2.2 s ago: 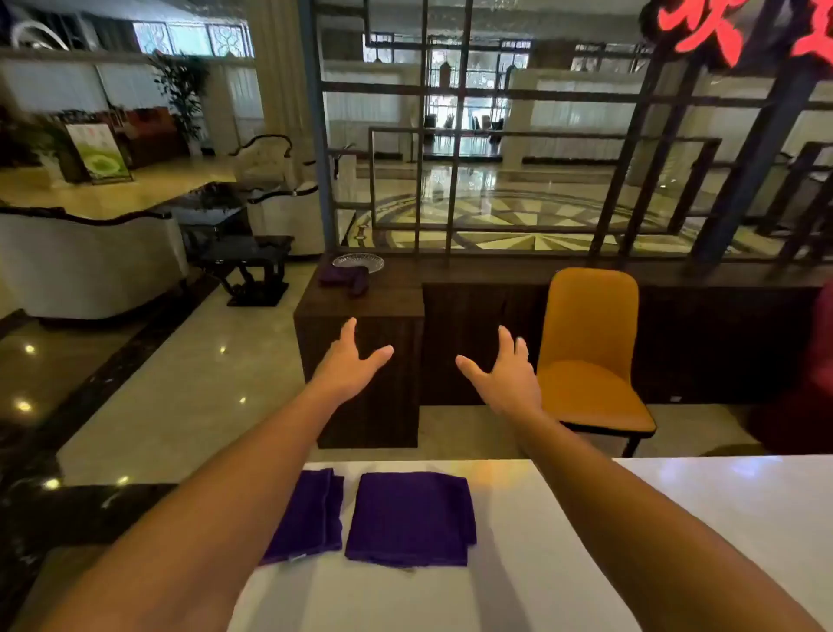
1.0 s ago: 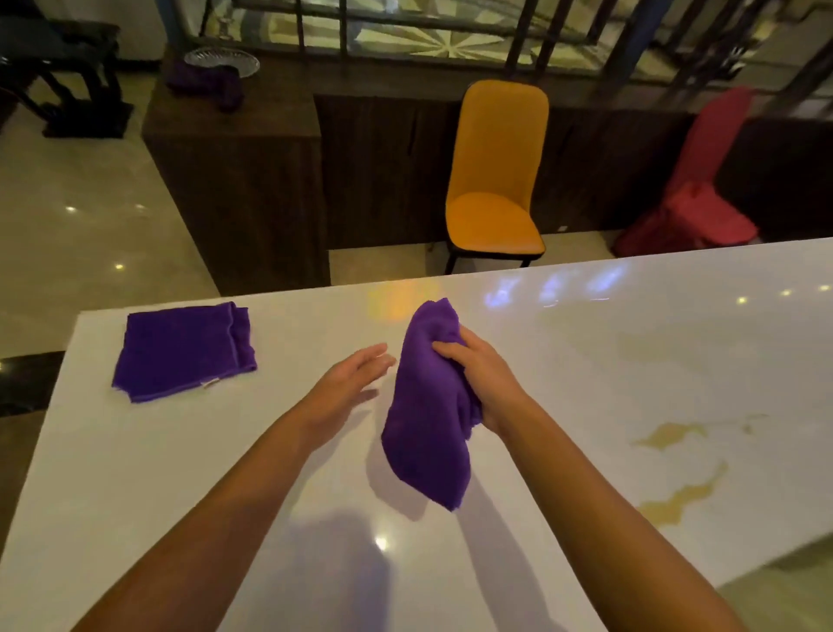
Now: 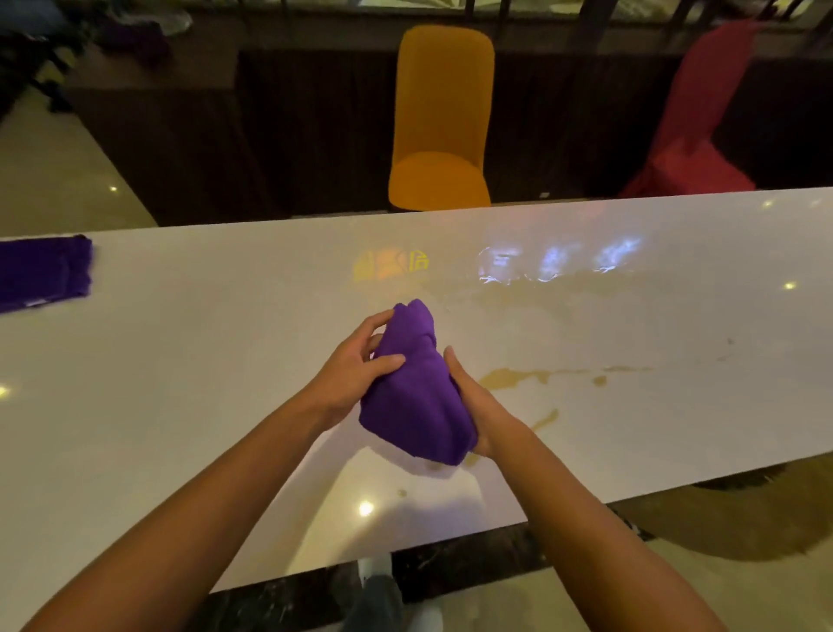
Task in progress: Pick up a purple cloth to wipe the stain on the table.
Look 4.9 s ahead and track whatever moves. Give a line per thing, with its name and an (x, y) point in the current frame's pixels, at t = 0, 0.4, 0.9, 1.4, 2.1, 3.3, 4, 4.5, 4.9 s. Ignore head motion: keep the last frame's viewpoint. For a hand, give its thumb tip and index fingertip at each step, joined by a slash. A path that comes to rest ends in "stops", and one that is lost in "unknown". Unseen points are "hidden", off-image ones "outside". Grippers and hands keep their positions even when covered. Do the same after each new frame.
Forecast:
purple cloth: (416, 388) (406, 317) (412, 289) (399, 238) (438, 253) (518, 235) (560, 235) (627, 273) (636, 266)
left hand: (406, 354)/(402, 312) (379, 311)/(369, 285) (332, 321)/(305, 311) (327, 322)/(303, 311) (332, 321)/(305, 313) (393, 277)/(370, 269) (443, 271)/(426, 254) (548, 252)/(530, 238) (547, 248)/(525, 236)
right hand: (446, 344)/(417, 372) (421, 295)/(421, 283) (388, 308)/(390, 288) (371, 255)/(374, 238) (410, 269)/(416, 250) (479, 252)/(479, 235) (517, 250)/(519, 234) (592, 290)/(585, 269) (600, 283)/(594, 262)

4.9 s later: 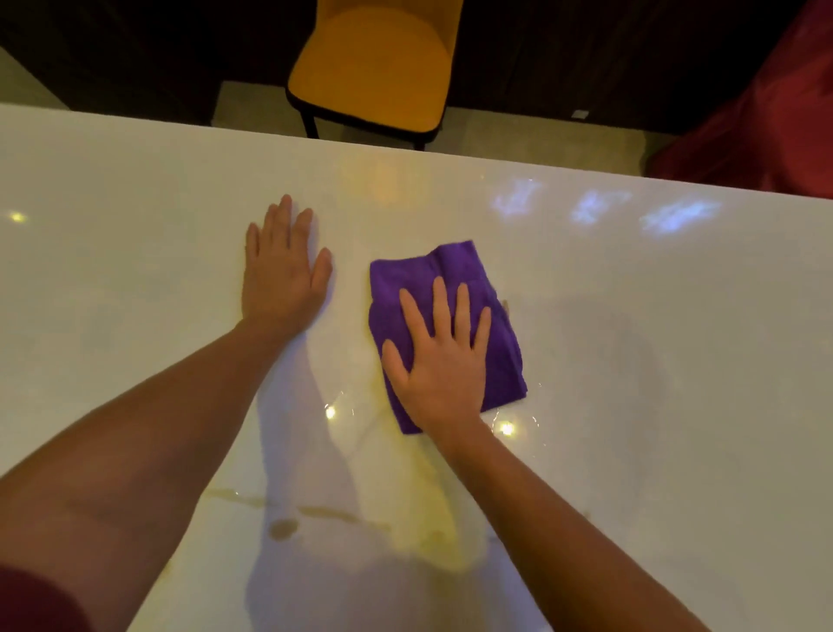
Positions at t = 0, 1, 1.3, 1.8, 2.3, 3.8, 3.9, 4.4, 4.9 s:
purple cloth: (445, 336) (251, 355) (307, 250) (373, 373) (375, 221) (599, 529) (546, 547) (349, 457) (303, 538)
left hand: (322, 248)/(301, 212) (121, 239)/(107, 216) (144, 251)/(138, 227) (294, 238)/(281, 209) (324, 238)/(286, 221) (408, 324)/(399, 292) (387, 379)/(379, 340) (275, 631)/(223, 586) outside/(203, 596)
right hand: (393, 341)/(413, 293) (193, 375)/(206, 320) (249, 250)/(278, 210) (318, 387)/(330, 335) (323, 231)/(335, 188) (543, 519)/(569, 464) (488, 542)/(514, 484) (291, 489)/(302, 422) (240, 576)/(254, 504)

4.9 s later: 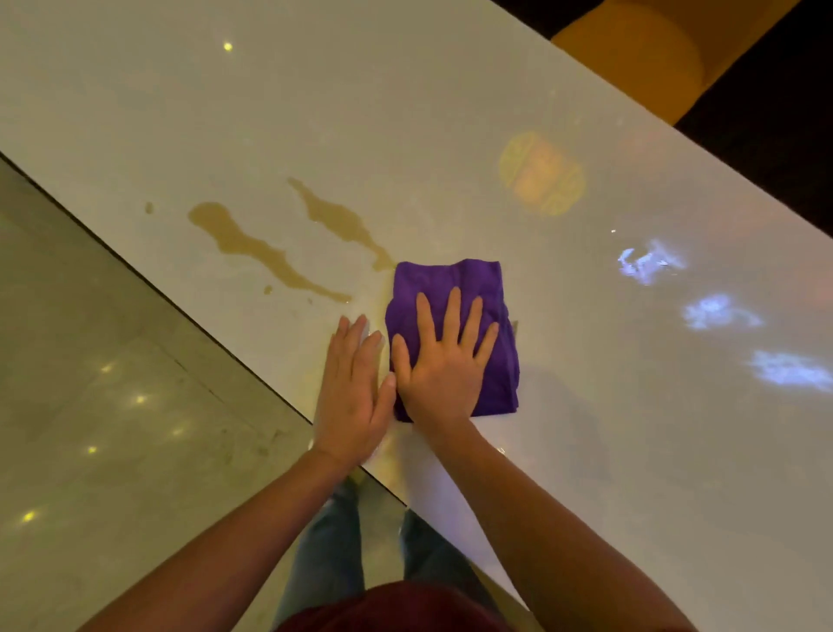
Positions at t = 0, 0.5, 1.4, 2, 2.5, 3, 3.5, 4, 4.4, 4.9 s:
purple cloth: (453, 339) (393, 226) (321, 181) (196, 59) (214, 223) (406, 325) (647, 428) (561, 457) (693, 400) (586, 206)
left hand: (386, 367)/(374, 329) (230, 183)/(229, 160) (131, 99)/(101, 68) (41, 41)/(26, 30) (114, 67)/(109, 45) (321, 190)/(323, 153) (453, 246)/(466, 205) (491, 256)/(500, 219) (491, 257)/(499, 220) (456, 216)/(470, 188)
right hand: (403, 333)/(430, 298) (351, 215)/(382, 186) (277, 166)/(319, 144) (148, 47)/(189, 27) (166, 229)/(197, 191) (361, 318)/(398, 285) (612, 394)/(659, 389) (521, 422)/(573, 416) (660, 368)/(707, 367) (552, 177)/(593, 170)

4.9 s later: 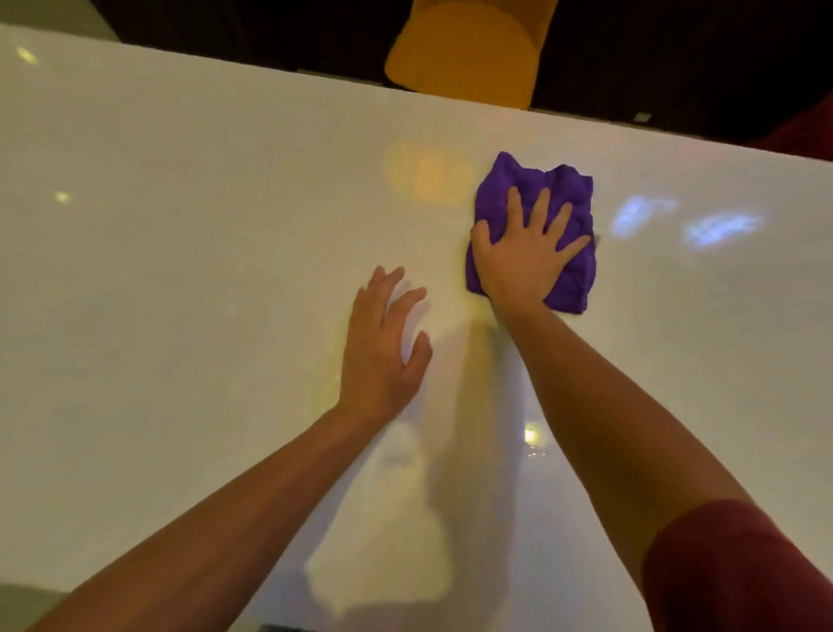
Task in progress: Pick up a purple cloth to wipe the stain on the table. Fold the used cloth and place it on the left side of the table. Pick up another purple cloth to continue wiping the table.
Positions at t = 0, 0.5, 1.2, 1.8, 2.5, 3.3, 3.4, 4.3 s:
purple cloth: (532, 235) (245, 229) (74, 468) outside outside outside outside outside
left hand: (422, 327)/(419, 289) outside outside outside outside outside outside outside
right hand: (486, 224)/(519, 195) (179, 243)/(213, 200) (9, 541)/outside outside outside outside outside outside

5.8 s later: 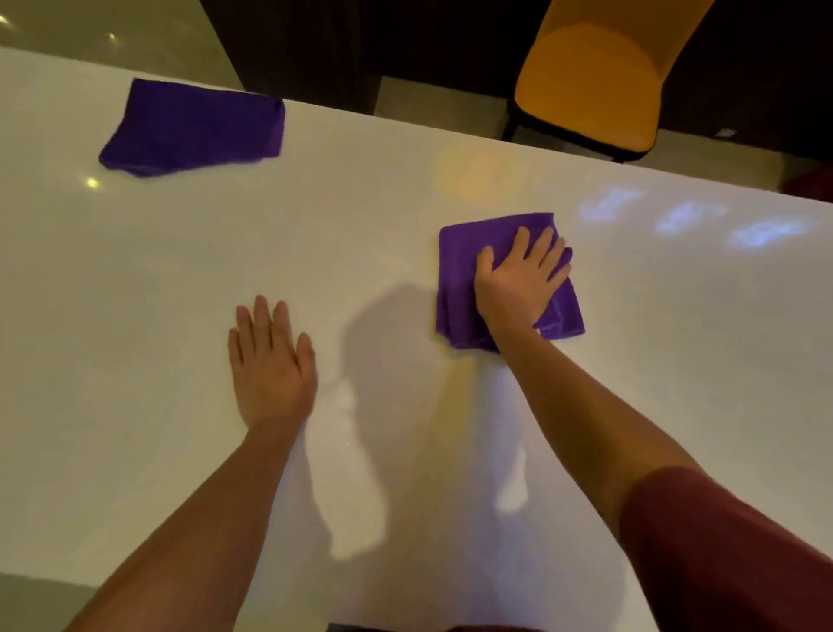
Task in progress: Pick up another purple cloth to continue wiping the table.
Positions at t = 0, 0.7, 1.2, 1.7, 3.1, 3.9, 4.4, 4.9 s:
purple cloth with white tag: (505, 281) (415, 364) (327, 417) (332, 278) (494, 412) (534, 410) (680, 485) (634, 371)
left hand: (298, 337)/(274, 307) (295, 338)/(264, 308) (172, 385)/(148, 373) (184, 406)/(142, 409) (353, 457)/(303, 451) (352, 455)/(303, 451) (496, 442)/(452, 423) (582, 456)/(546, 431)
right hand: (490, 249)/(524, 232) (377, 349)/(395, 309) (274, 443)/(280, 383) (286, 294)/(297, 246) (465, 450)/(447, 402) (507, 439)/(495, 393) (667, 513)/(647, 465) (632, 392)/(622, 346)

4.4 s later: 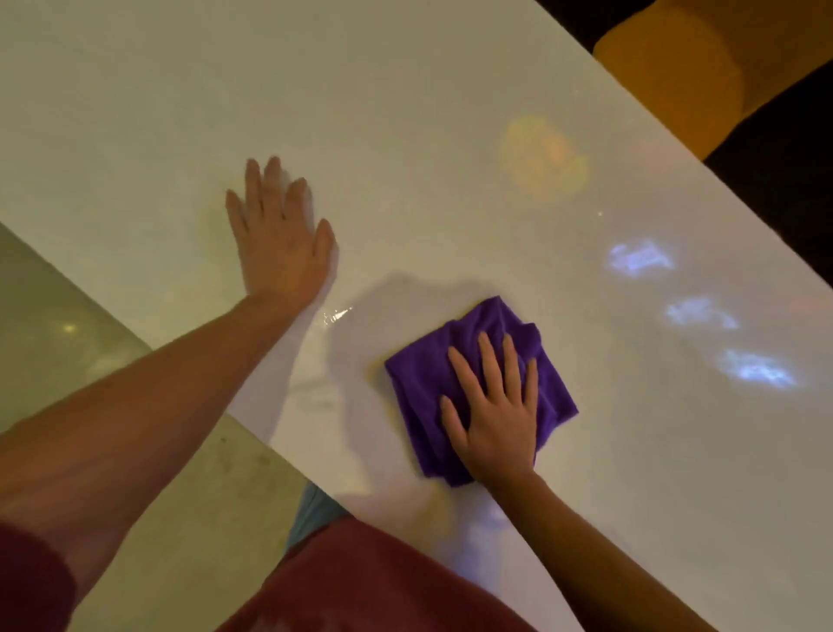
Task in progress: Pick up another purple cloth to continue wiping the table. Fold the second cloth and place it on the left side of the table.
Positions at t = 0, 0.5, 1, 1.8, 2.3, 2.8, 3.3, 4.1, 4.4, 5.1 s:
purple cloth with white tag: (478, 390) (511, 274) (521, 362) (648, 437) (685, 610) (814, 447) (702, 312) (531, 209) (445, 352) (153, 122)
left hand: (322, 218)/(295, 182) (402, 299)/(383, 256) (403, 298)/(383, 254) (451, 343)/(434, 293) (661, 410)/(648, 368) (662, 407)/(635, 364) (532, 282)/(513, 236) (374, 173)/(329, 158) (355, 207)/(332, 180) outside/(154, 54)
right hand: (444, 393)/(457, 349) (482, 268)/(505, 230) (486, 356)/(506, 314) (622, 428)/(646, 392) (652, 600)/(676, 558) (796, 428)/(823, 408) (682, 291)/(710, 270) (501, 196)/(528, 170) (409, 352)/(419, 315) (137, 88)/outside

